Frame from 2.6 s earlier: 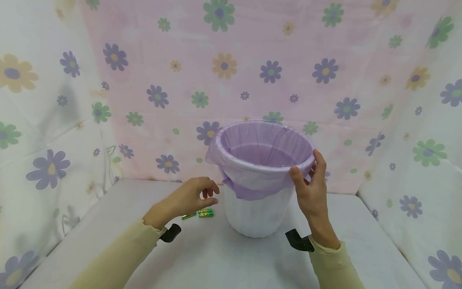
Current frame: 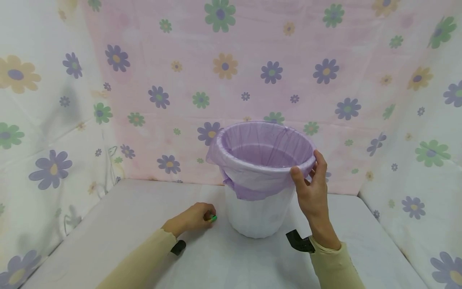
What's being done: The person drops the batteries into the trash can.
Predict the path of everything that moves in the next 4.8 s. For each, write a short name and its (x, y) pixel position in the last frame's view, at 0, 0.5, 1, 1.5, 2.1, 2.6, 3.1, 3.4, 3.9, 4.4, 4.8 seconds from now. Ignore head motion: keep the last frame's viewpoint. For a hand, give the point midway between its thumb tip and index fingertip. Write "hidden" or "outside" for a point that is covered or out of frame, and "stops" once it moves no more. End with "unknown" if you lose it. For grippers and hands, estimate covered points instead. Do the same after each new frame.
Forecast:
green and gold battery: (210, 219) (211, 221) (211, 223) (217, 223) (221, 198) (237, 165) (257, 147) (262, 146) (263, 146) hidden hidden
left hand: (209, 221) (209, 221) (209, 223) (215, 225) (219, 201) (233, 167) (252, 149) (257, 148) stops

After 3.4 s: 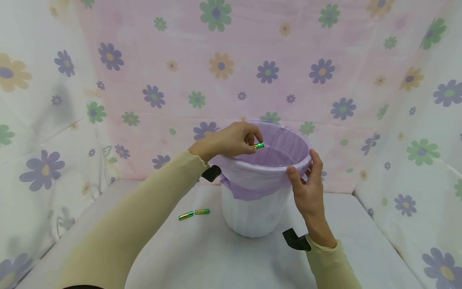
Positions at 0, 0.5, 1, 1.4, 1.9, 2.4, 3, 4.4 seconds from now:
left hand: (253, 148) (255, 148) (255, 149) (255, 148) (248, 145) (232, 151) (212, 167) (191, 210)

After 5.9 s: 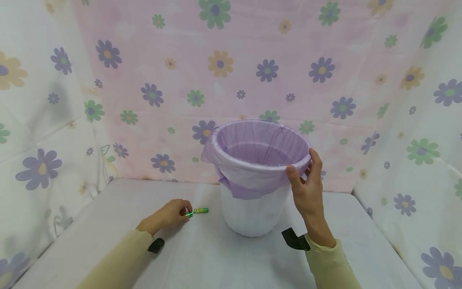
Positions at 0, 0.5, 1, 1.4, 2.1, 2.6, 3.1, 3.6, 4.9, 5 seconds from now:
green and gold battery: (187, 215) (188, 217) (193, 215) (195, 208) (201, 169) (220, 146) (241, 139) (256, 142) hidden hidden
left hand: (185, 217) (186, 217) (191, 217) (193, 211) (199, 172) (217, 148) (239, 142) (252, 143) (259, 148) (259, 148)

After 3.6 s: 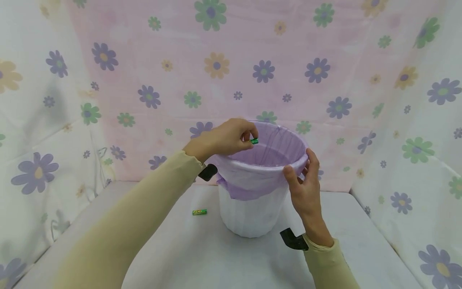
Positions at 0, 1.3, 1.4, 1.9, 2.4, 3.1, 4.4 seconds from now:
left hand: (249, 144) (256, 148) (256, 148) (243, 144) (215, 150) (198, 184) (197, 211)

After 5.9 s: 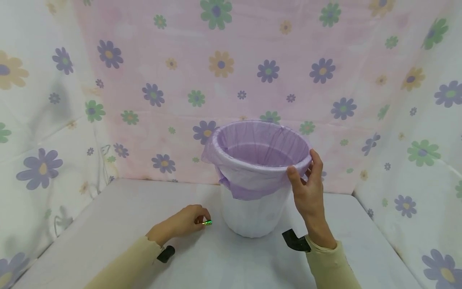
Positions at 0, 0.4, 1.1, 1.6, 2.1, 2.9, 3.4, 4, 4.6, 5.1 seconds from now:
green and gold battery: (205, 223) (206, 230) (208, 215) (216, 188) (231, 160) (257, 147) (263, 144) (265, 153) hidden hidden
left hand: (202, 224) (204, 232) (207, 218) (215, 193) (228, 163) (253, 150) (259, 146) (260, 146) (259, 145) (252, 147)

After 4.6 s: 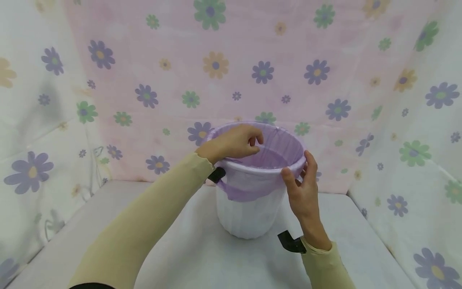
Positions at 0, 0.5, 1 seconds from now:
left hand: (254, 147) (248, 149) (230, 153)

